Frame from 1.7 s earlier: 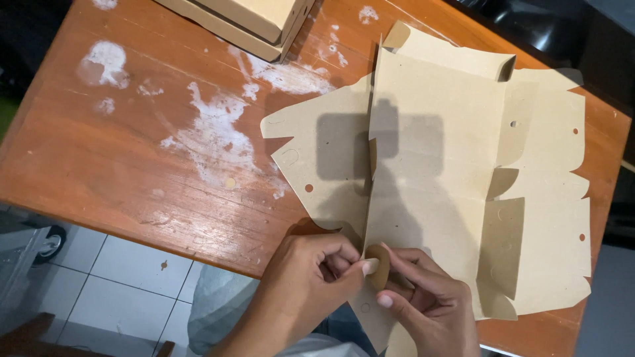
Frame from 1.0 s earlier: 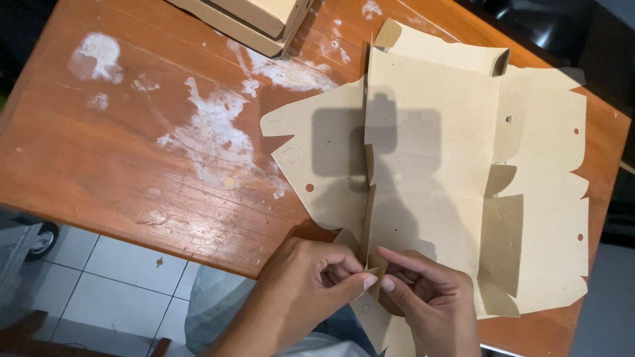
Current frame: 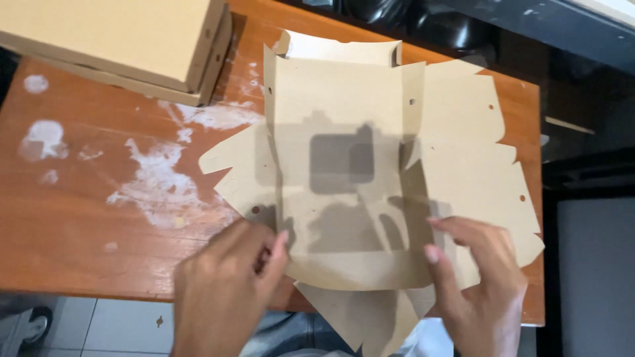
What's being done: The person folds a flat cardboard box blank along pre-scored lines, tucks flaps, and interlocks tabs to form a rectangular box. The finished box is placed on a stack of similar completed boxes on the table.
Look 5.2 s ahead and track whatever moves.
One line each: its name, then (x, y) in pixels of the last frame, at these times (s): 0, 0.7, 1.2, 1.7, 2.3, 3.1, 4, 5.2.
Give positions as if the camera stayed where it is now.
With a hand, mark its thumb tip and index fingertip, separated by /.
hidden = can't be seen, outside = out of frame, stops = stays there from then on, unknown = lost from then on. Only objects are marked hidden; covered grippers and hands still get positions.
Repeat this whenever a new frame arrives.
brown cardboard box blank with hinged lid: (342, 167) (348, 159) (371, 160) (387, 166) (368, 157) (366, 156) (352, 149) (364, 190)
left hand: (283, 236)/(267, 262) (409, 274)/(396, 278) (401, 239)/(383, 260) (419, 253)/(398, 282) (403, 251)/(402, 266) (400, 257)/(414, 252) (358, 257)/(350, 245) (295, 201)/(292, 200)
right hand: (431, 244)/(433, 229) (432, 225)/(430, 180) (409, 253)/(413, 213) (410, 260)/(422, 236) (408, 259)/(401, 240) (401, 258)/(408, 248) (391, 254)/(391, 219) (321, 160)/(285, 163)

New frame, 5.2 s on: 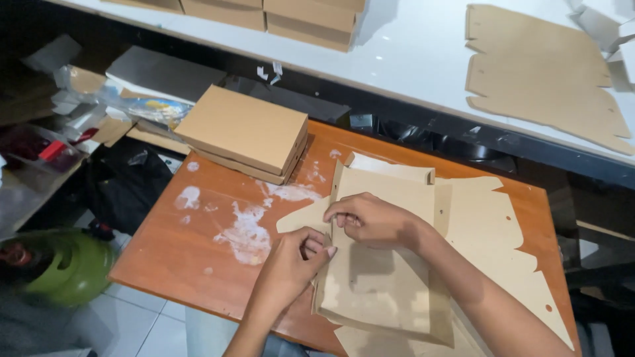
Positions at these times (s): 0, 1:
brown cardboard box blank with hinged lid: (383, 248) (430, 239)
left hand: (333, 248)/(330, 249) (374, 268)/(368, 259)
right hand: (353, 224)/(328, 225) (390, 267)/(380, 259)

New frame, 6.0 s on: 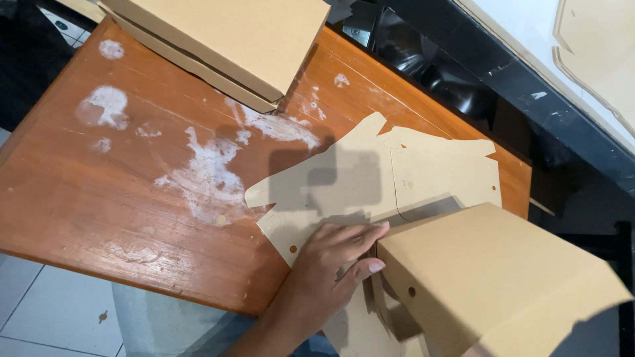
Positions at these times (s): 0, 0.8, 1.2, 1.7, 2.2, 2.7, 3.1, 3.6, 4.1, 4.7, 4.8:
brown cardboard box blank with hinged lid: (476, 283) (452, 248) (402, 224) (365, 225) (353, 255) (360, 265) (357, 262) (356, 255) (332, 250) (366, 222) (376, 219)
left hand: (380, 259)/(390, 229) (362, 258)/(361, 243) (332, 205)/(323, 207) (456, 299)/(440, 270) (431, 256)/(424, 259) (408, 275)/(395, 244) (401, 273)/(391, 245) (395, 269)/(387, 251) (356, 251)/(356, 261) (439, 302)/(435, 240) (456, 335)/(448, 257)
right hand: (417, 331)/(406, 315) (387, 259)/(380, 267) (454, 263)/(469, 236) (430, 251)/(448, 222) (425, 275)/(439, 254) (429, 266)/(435, 256) (422, 265)/(434, 267) (423, 264)/(438, 267) (427, 262)/(422, 260) (416, 250)/(430, 228) (422, 248)/(433, 223)

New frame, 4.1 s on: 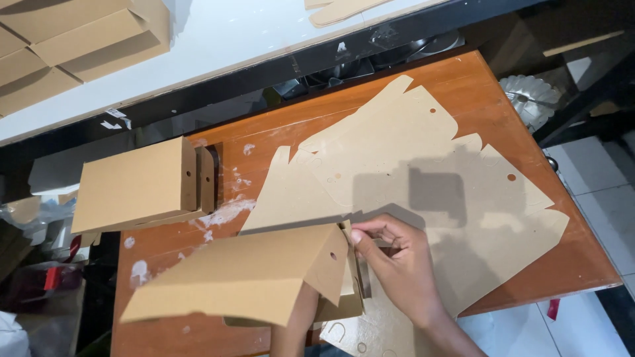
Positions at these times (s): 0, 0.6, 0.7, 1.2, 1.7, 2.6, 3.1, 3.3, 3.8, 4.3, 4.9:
brown cardboard box blank with hinged lid: (273, 273) (280, 239) (282, 233) (254, 268) (264, 218) (246, 215) (249, 219) (243, 221) (243, 217) (244, 220) (252, 222)
left hand: (321, 255)/(320, 264) (355, 265)/(341, 214) (356, 289)/(345, 224) (167, 271)/(207, 238) (209, 216)/(202, 175) (206, 220)/(216, 207) (201, 229)/(209, 216) (198, 233)/(204, 215) (200, 228)/(196, 216) (191, 231)/(190, 218) (197, 225)/(188, 227)
right hand: (353, 234)/(350, 234) (351, 227)/(357, 200) (357, 221)/(359, 194) (284, 249)/(252, 222) (253, 208)/(202, 173) (235, 210)/(232, 184) (247, 211)/(254, 185) (247, 210)/(250, 179) (246, 210)/(247, 181) (250, 211)/(249, 186) (259, 217)/(268, 193)

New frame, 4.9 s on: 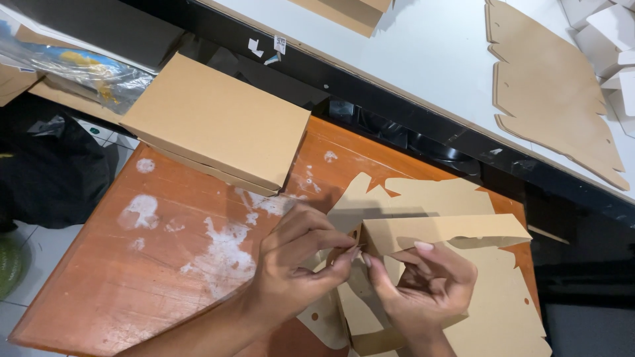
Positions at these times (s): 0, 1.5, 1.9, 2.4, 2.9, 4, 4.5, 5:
brown cardboard box blank with hinged lid: (412, 276) (409, 282) (413, 278) (428, 278) (419, 274) (417, 251) (406, 245) (402, 249)
left hand: (355, 245)/(352, 244) (359, 258)/(353, 255) (355, 251)/(346, 252) (359, 252)/(354, 250) (360, 251)/(354, 251) (368, 274)/(360, 252) (363, 276)/(355, 253) (359, 271)/(365, 227)
right hand: (369, 255)/(424, 250) (375, 263)/(416, 258) (366, 266)/(403, 270) (379, 277)/(388, 271) (382, 267)/(424, 258) (369, 262)/(399, 245) (373, 259)/(435, 260) (374, 264)/(399, 265)

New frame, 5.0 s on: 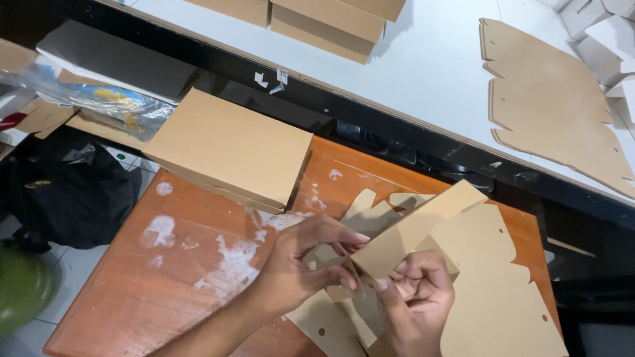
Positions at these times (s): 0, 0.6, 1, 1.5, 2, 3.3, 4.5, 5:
brown cardboard box blank with hinged lid: (402, 260) (418, 265) (415, 261) (411, 273) (416, 279) (424, 283) (449, 261) (426, 250)
left hand: (359, 281)/(364, 239) (374, 284)/(374, 253) (357, 275)/(371, 259) (349, 285)/(373, 269) (334, 242)/(341, 196) (480, 276)/(464, 251) (488, 233)/(486, 233) (456, 232)/(450, 233)
right hand: (376, 275)/(402, 276) (366, 265)/(363, 281) (367, 268)/(364, 278) (359, 268)/(362, 282) (332, 290)/(338, 249) (478, 269)/(503, 242) (516, 234)/(492, 223) (500, 242)/(485, 226)

